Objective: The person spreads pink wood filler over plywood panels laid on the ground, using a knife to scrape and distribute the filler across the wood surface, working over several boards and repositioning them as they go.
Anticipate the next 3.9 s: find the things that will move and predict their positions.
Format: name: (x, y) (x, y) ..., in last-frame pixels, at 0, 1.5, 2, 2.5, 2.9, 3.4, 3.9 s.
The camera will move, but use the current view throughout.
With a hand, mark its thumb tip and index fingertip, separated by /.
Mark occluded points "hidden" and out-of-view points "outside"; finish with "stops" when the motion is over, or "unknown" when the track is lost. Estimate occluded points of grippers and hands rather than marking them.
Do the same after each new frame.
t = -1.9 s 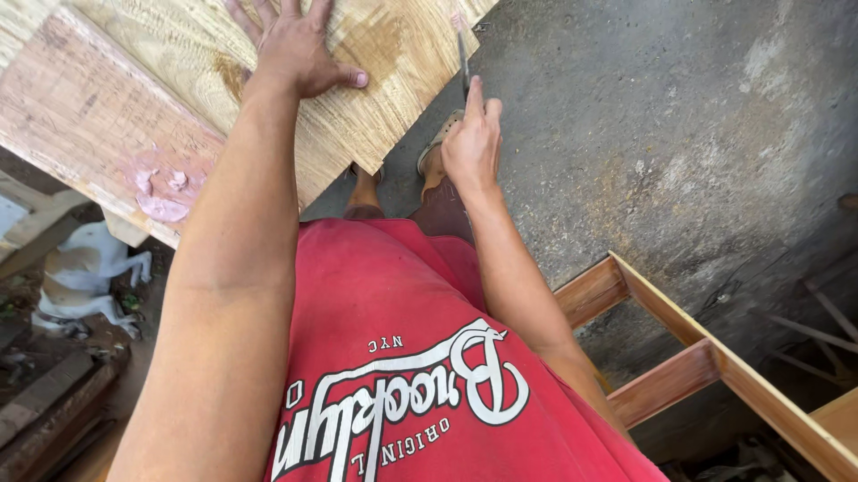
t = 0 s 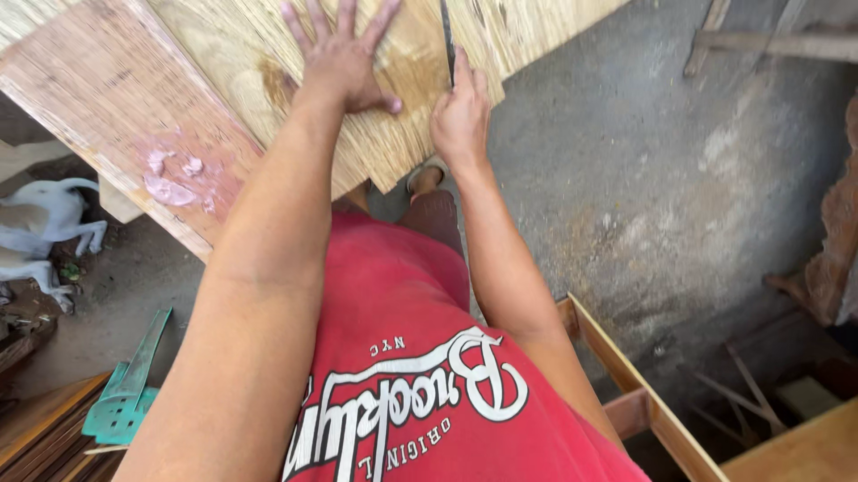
knife with dark handle: (449, 51) (490, 60) (493, 71) (494, 88) (485, 66) (485, 70) (467, 74)
right hand: (454, 86)/(465, 27) (500, 92)/(494, 65) (504, 112)/(497, 84) (501, 124)/(497, 97) (498, 113)/(495, 85) (494, 114)/(494, 89) (477, 105)/(482, 66)

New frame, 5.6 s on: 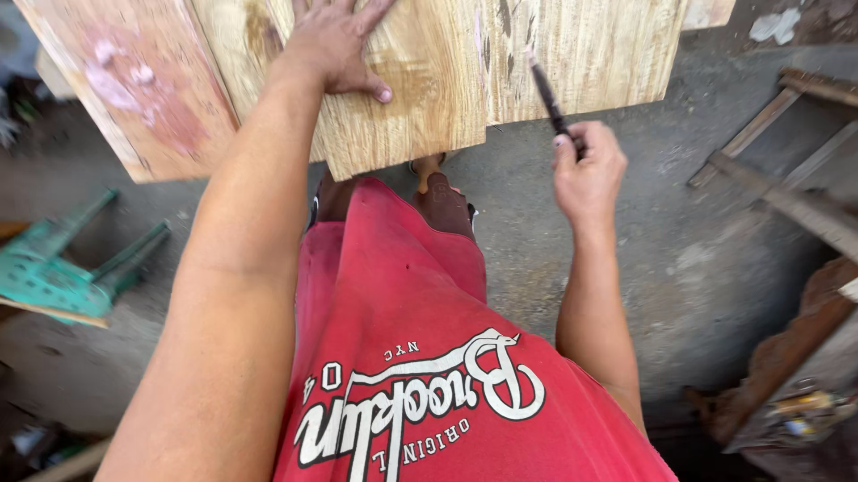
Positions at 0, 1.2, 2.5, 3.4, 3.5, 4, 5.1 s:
knife with dark handle: (551, 107) (459, 120) (472, 215) (615, 5) outside outside outside
right hand: (558, 138)/(565, 136) (434, 125)/(476, 102) (461, 238)/(476, 219) (624, 42)/(616, 12) outside outside outside

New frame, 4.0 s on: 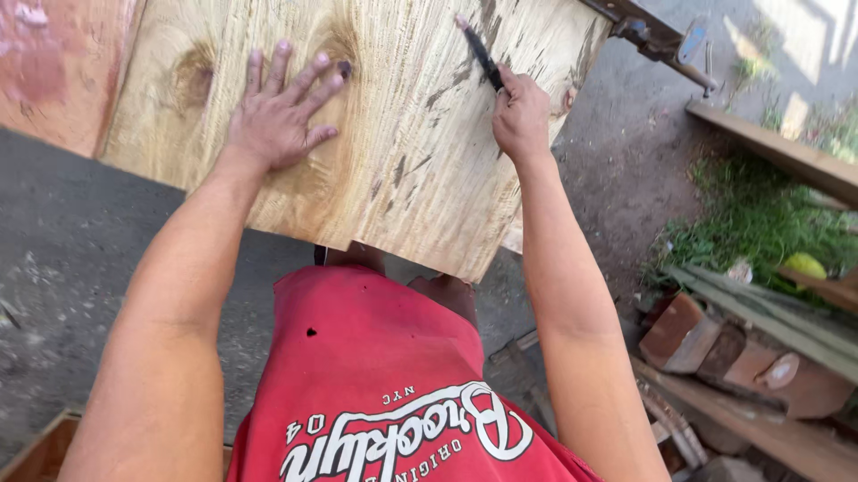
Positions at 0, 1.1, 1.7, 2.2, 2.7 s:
knife with dark handle: (485, 63) (635, 42) outside outside outside
left hand: (346, 127)/(348, 66) (368, 106)/(307, 94) (355, 89)/(271, 109) (355, 102)/(272, 125) (361, 94)/(289, 128)
right hand: (497, 84)/(487, 53) (660, 79)/(649, 51) outside outside outside

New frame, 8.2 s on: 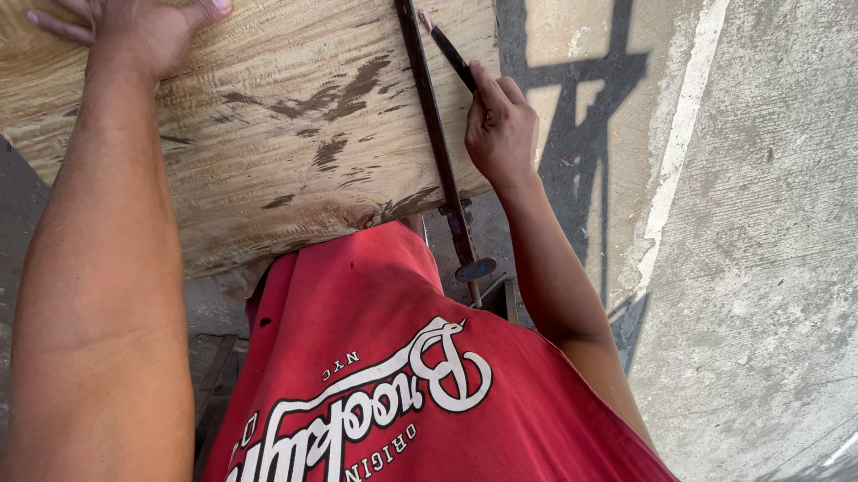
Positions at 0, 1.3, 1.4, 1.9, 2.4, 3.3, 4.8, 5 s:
knife with dark handle: (456, 62) (470, 49) (506, 36) (534, 112) outside outside outside outside
right hand: (483, 87)/(476, 59) (505, 79)/(500, 48) (515, 79)/(510, 46) (536, 150)/(542, 120) (544, 32)/outside outside outside outside

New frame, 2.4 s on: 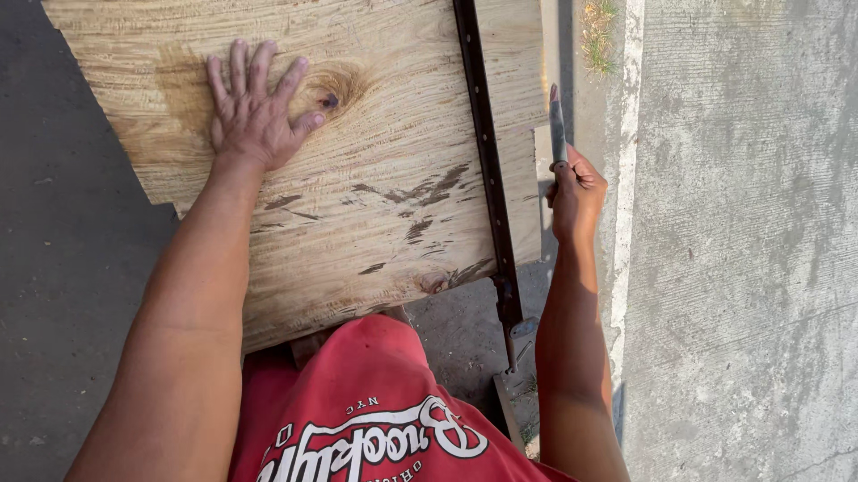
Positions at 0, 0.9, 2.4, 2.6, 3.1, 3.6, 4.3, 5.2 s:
knife with dark handle: (559, 137) (515, 20) (494, 31) (497, 34) (531, 29) (547, 21) (409, 58) (453, 278)
left hand: (323, 115)/(303, 57) (299, 131)/(272, 85) (292, 127)/(259, 84) (292, 128)/(261, 85) (290, 132)/(262, 89) (294, 135)/(267, 92) (309, 123)/(286, 67) (236, 91)/(228, 56)
right hand: (560, 162)/(558, 140) (526, 37)/(515, 19) (499, 40)/(487, 22) (509, 43)/(499, 27) (546, 37)/(532, 36) (554, 26)/(539, 16) (433, 90)/(423, 60) (460, 311)/(463, 285)

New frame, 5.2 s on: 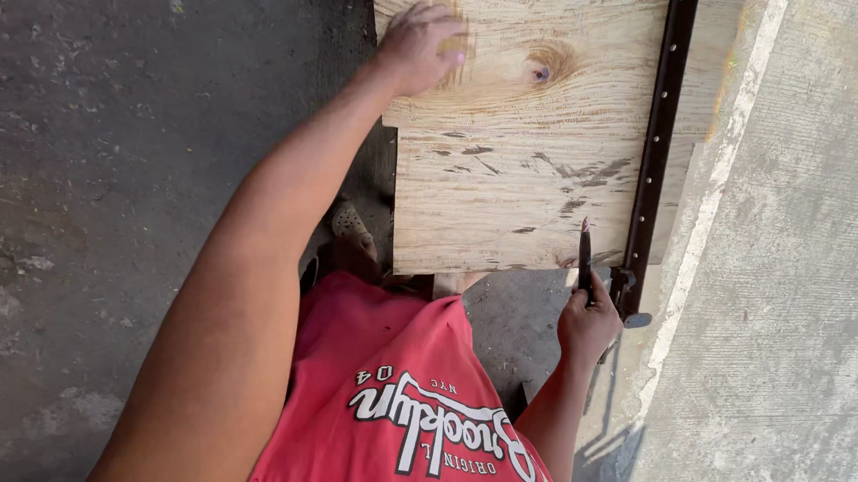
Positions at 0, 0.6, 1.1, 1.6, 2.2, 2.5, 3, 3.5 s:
knife with dark handle: (586, 260) (556, 247) outside outside (612, 64) (628, 76) hidden hidden
left hand: (466, 55)/(465, 25) (240, 277)/(231, 268) (201, 39)/(197, 29) (226, 2)/outside (424, 63)/outside (408, 67)/outside stops
right hand: (586, 290)/(592, 269) (557, 269)/(556, 257) outside outside (606, 77)/(619, 60) (624, 82)/(638, 66) (639, 105)/(631, 102) (637, 99)/(632, 86)

